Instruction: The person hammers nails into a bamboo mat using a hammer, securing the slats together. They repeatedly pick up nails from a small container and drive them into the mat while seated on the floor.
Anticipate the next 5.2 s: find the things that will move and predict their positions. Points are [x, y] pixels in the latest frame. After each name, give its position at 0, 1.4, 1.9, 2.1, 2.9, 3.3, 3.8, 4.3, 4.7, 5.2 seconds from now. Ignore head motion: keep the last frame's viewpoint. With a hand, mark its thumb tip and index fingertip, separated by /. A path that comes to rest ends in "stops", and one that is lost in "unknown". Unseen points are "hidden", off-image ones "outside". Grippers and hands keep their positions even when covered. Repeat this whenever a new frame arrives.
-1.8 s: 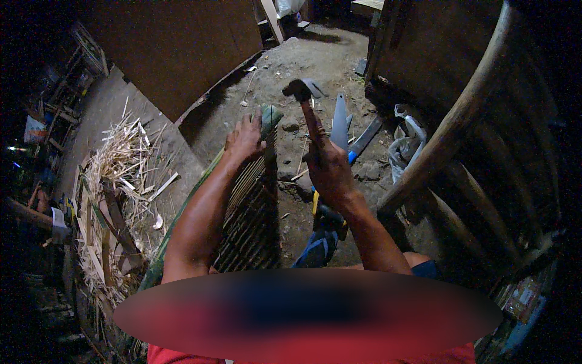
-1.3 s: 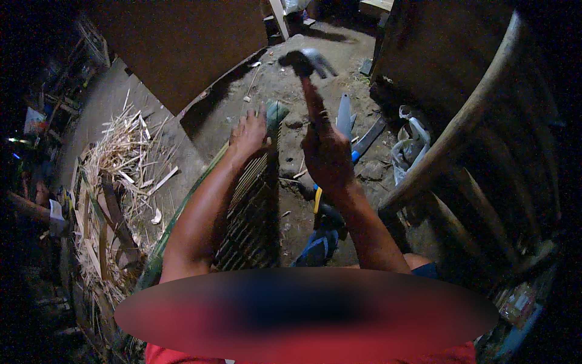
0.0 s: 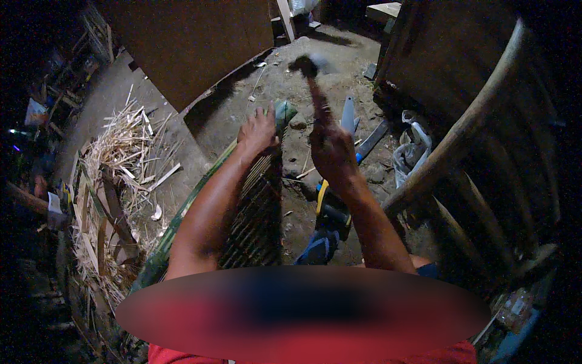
claw hammer: [319, 102] [198, 198] [159, 296] [169, 304] [177, 281] [177, 277] [180, 279] [164, 301] [168, 300] [173, 302]
slatted bamboo mat with green frame: [246, 196] [203, 238] [195, 256] stops
small rectangular nail container: hidden hidden [221, 331] [227, 326] [227, 324] [227, 327] [228, 327] [225, 322] [223, 317] [214, 325]
left hand: [272, 140]/[269, 103] [165, 276]/[166, 271] [230, 324]/[230, 322] [238, 318]/[237, 317] [244, 321]/[244, 321] [248, 324]/[248, 324] [237, 321]/[237, 320] [224, 309]/[223, 309] [226, 305]/[221, 303] [212, 324]/[213, 327]
right hand: [315, 131]/[318, 98] [214, 218]/[208, 196] [176, 306]/[162, 292] [185, 316]/[174, 301] [194, 302]/[184, 281] [193, 299]/[182, 277] [195, 301]/[187, 281] [180, 318]/[166, 300] [183, 316]/[171, 299] [188, 317]/[176, 302]

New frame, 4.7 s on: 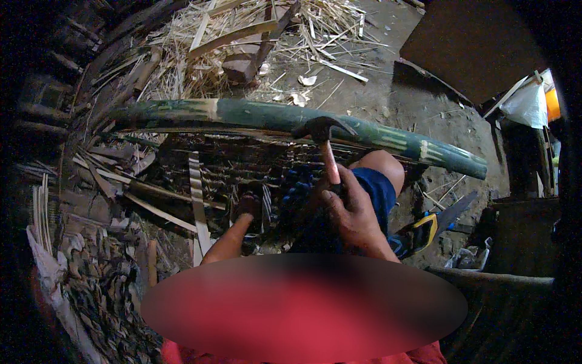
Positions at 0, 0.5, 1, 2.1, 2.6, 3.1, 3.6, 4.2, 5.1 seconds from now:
claw hammer: [331, 165] [331, 172] [349, 171] [485, 299] [451, 254] [440, 253] [438, 249] [440, 240] [457, 145]
small rectangular nail container: [250, 207] [248, 208] [248, 203] [434, 237] [392, 230] stops
left hand: [256, 198]/[254, 192] [235, 202]/[230, 204] [256, 225]/[250, 223] [403, 233]/[403, 233] [370, 212]/[370, 215] [374, 224]/[373, 223] [369, 227]/[367, 225] [428, 140]/[428, 131] [398, 109]/[400, 105]
right hand: [325, 194]/[332, 167] [328, 199]/[331, 174] [342, 205]/[350, 177] [471, 304]/[471, 301] [444, 261]/[448, 254] [432, 260]/[438, 253] [430, 257]/[438, 250] [433, 249]/[441, 236] [443, 183]/[462, 149]

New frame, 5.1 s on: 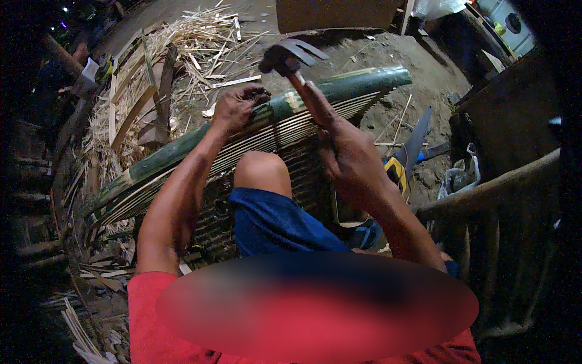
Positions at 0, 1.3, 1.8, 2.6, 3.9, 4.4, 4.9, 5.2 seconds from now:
claw hammer: [307, 96] [287, 62] [269, 58] [276, 50] [313, 85] [275, 59] [277, 73] [331, 48]
slatted bamboo mat with green frame: [273, 136] [269, 117] [271, 120] [272, 123] [271, 117] [273, 124] stops
thin metal nail: [264, 99] [256, 59] [248, 62] [244, 69] [245, 82] stops
left hand: [262, 96]/[265, 90] [253, 65]/[254, 62] [254, 67]/[256, 61] [257, 70]/[257, 65] [231, 99]/[237, 77] [240, 112]/[247, 82] stops
right hand: [320, 145]/[315, 95] [308, 96]/[294, 56] [294, 82]/[269, 46] [294, 80]/[280, 46] [326, 117]/[319, 75] [295, 99]/[278, 53] [297, 91]/[276, 48] [307, 97]/[301, 49]

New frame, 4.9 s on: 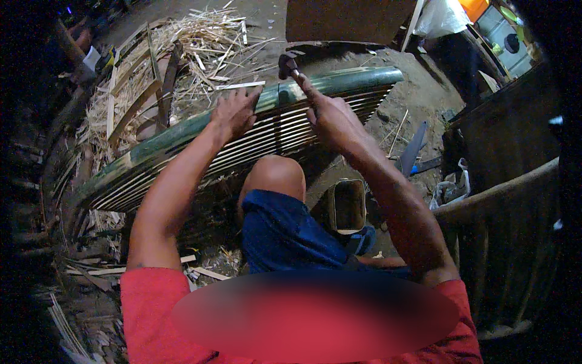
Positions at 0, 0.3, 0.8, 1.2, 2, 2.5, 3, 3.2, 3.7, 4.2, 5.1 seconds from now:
claw hammer: [300, 82] [356, 65] [299, 97] [295, 98] [318, 100] [388, 137] [412, 136] [381, 88] [351, 86] [350, 87] [361, 89]
slatted bamboo mat with green frame: [277, 130] [279, 128] [278, 130] [278, 131] [279, 135] [333, 121] [344, 115] [341, 120] [332, 130] [342, 128] [301, 131]
left hand: [248, 117]/[259, 86] [249, 114]/[258, 89] [247, 120]/[259, 87] [249, 124]/[260, 89] [247, 135]/[253, 98] [326, 103]/[327, 76] [369, 98]/[369, 70] [333, 105]/[334, 75] [344, 211]/[346, 210] [341, 214]/[346, 211] [267, 94]/[269, 89]
right hand: [317, 101]/[302, 58] [327, 108]/[329, 62] [316, 126]/[305, 85] [312, 126]/[301, 86] [328, 125]/[326, 91] [383, 162]/[397, 131] [400, 152]/[415, 133] [375, 111]/[382, 104] [348, 101]/[355, 95] [349, 105]/[354, 94] [355, 109]/[357, 100]

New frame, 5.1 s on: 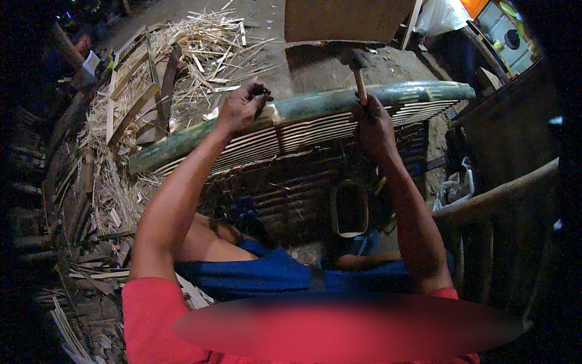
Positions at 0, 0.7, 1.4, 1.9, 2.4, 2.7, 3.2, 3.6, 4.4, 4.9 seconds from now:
claw hammer: [361, 87] [296, 78] [293, 92] [316, 86] [298, 80] [310, 19] [319, 85] [344, 76] [320, 60] [322, 62]
slatted bamboo mat with green frame: [300, 132] [297, 131] [298, 133] [294, 127] [294, 128] [293, 127] [299, 132] [300, 135] [318, 125] [325, 120]
left hand: [265, 95]/[266, 90] [269, 90]/[269, 86] [264, 104]/[268, 88] [232, 120]/[238, 101] [233, 116]/[239, 100] [234, 119]/[239, 100] [276, 110]/[281, 101] [275, 113]/[280, 106] [339, 206]/[338, 206] [366, 220]/[366, 219]
right hand: [356, 108]/[357, 99] [318, 124]/[304, 76] [318, 127]/[301, 84] [336, 128]/[326, 87] [320, 114]/[299, 74] [328, 96]/[317, 45] [325, 102]/[328, 89] [338, 91]/[346, 94] [322, 81]/[327, 77] [327, 83]/[331, 81]

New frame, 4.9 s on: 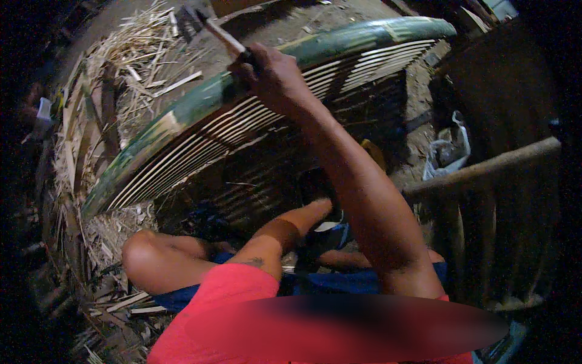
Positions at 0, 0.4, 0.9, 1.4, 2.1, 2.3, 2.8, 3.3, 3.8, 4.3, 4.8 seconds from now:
claw hammer: [226, 40] [240, 38] [231, 40] [226, 52] [241, 48] [241, 44] [149, 97] [159, 80] [185, 112] [208, 129] [181, 123]
slatted bamboo mat with green frame: [250, 115] [234, 120] [237, 124] [253, 122] [237, 123] [230, 128] [224, 132] [220, 135] stops
thin metal nail: hidden hidden hidden hidden hidden [150, 118] [170, 113] [171, 114] [168, 123] stops
left hand: [346, 200]/[346, 198] [282, 184]/[293, 176] [303, 191]/[314, 181] [344, 206]/[346, 204] [258, 179]/[266, 168] [167, 114]/[167, 105] [175, 104]/[176, 98] [175, 105]/[175, 98] [178, 128]/[171, 106] [165, 146]/[157, 130] [163, 147]/[158, 130]
right hand: [240, 66]/[246, 60] [247, 59]/[248, 56] [242, 68]/[251, 63] [240, 76]/[249, 68] [247, 70]/[254, 64] [246, 66]/[252, 63] [211, 148]/[153, 86] [210, 143]/[147, 90] [222, 152]/[189, 100] [239, 171]/[210, 114] [221, 156]/[181, 102]

